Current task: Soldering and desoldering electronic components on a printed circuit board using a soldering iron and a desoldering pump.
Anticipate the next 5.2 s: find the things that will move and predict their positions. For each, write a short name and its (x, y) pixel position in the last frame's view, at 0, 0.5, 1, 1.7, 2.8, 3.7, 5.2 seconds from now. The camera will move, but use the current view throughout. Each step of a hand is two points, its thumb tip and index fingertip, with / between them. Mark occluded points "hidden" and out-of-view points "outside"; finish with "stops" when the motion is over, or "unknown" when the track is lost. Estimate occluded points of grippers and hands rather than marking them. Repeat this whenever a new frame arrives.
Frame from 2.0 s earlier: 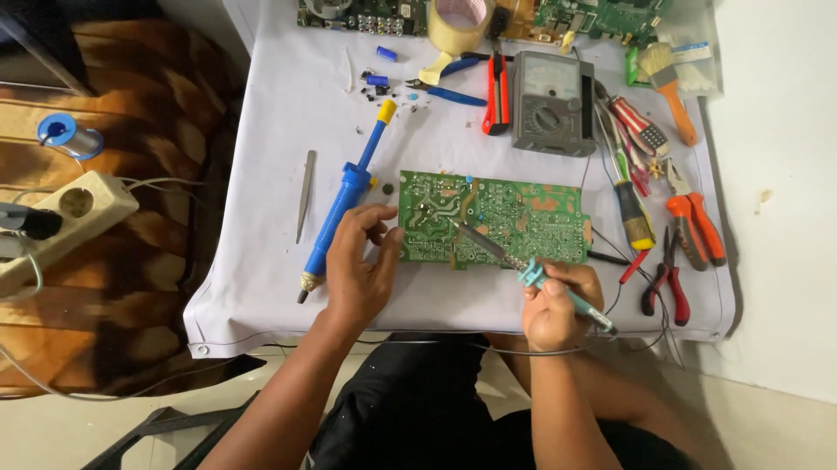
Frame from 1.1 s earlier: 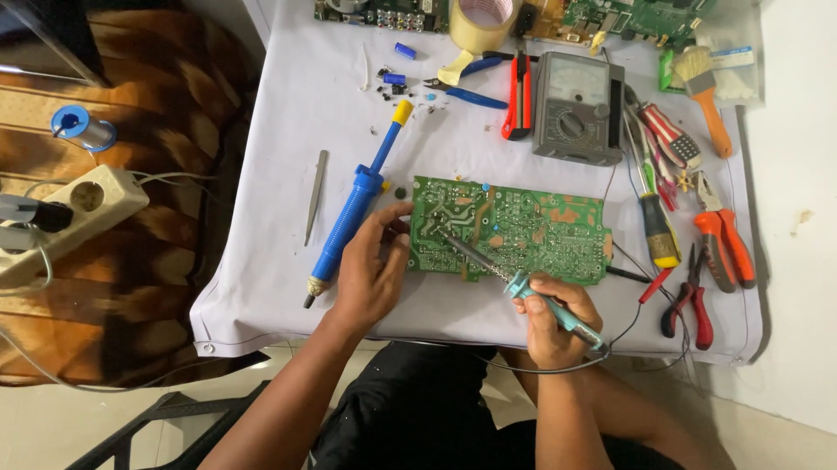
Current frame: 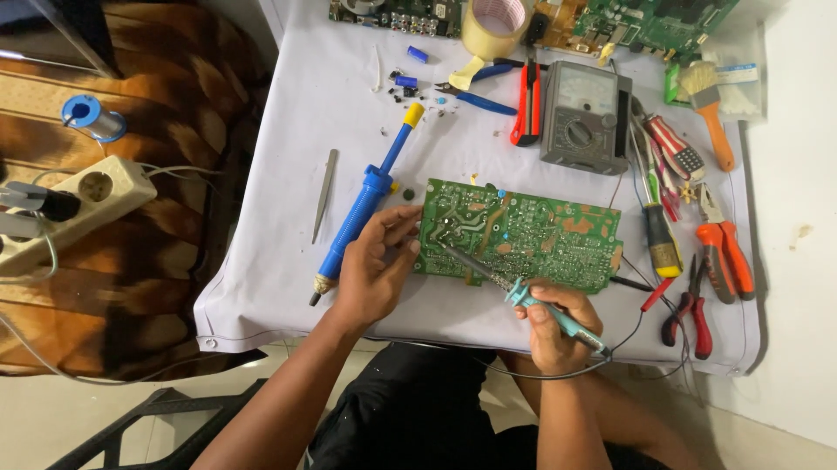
teal soldering iron: (518, 292) (514, 290) (516, 292) (512, 292) (533, 293) (450, 420) (521, 293)
left hand: (416, 244)/(413, 212) (416, 245)/(414, 210) (416, 246)/(414, 211) (418, 246)/(416, 209) (417, 246)/(417, 210) (394, 231)/(407, 206) (420, 240)/(415, 205)
right hand: (535, 305)/(536, 292) (530, 303)/(533, 292) (532, 304)/(532, 293) (527, 304)/(527, 293) (553, 308)/(551, 297) (469, 438)/(465, 419) (539, 308)/(540, 296)

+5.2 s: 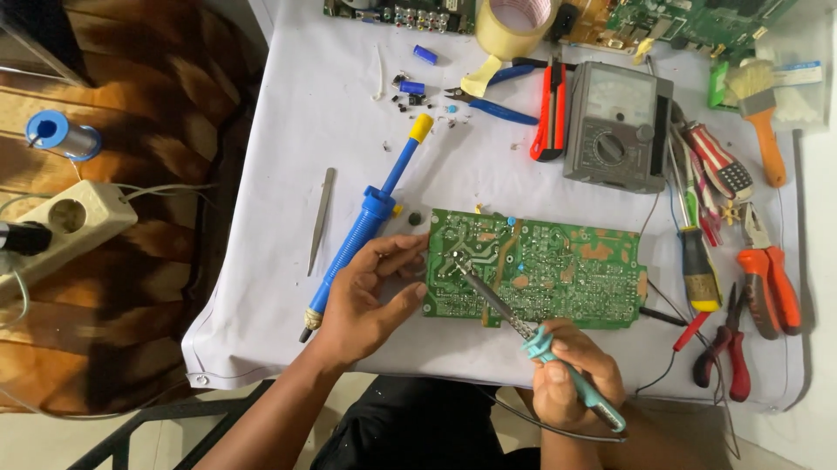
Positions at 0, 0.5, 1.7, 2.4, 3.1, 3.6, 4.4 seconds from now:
teal soldering iron: (538, 343) (522, 338) (521, 338) (522, 338) (535, 346) (526, 338) (527, 344)
right hand: (559, 364)/(559, 348) (534, 361)/(536, 346) (534, 360)/(535, 346) (534, 360)/(535, 347) (554, 367)/(552, 350) (542, 361)/(541, 346) (544, 365)/(542, 351)

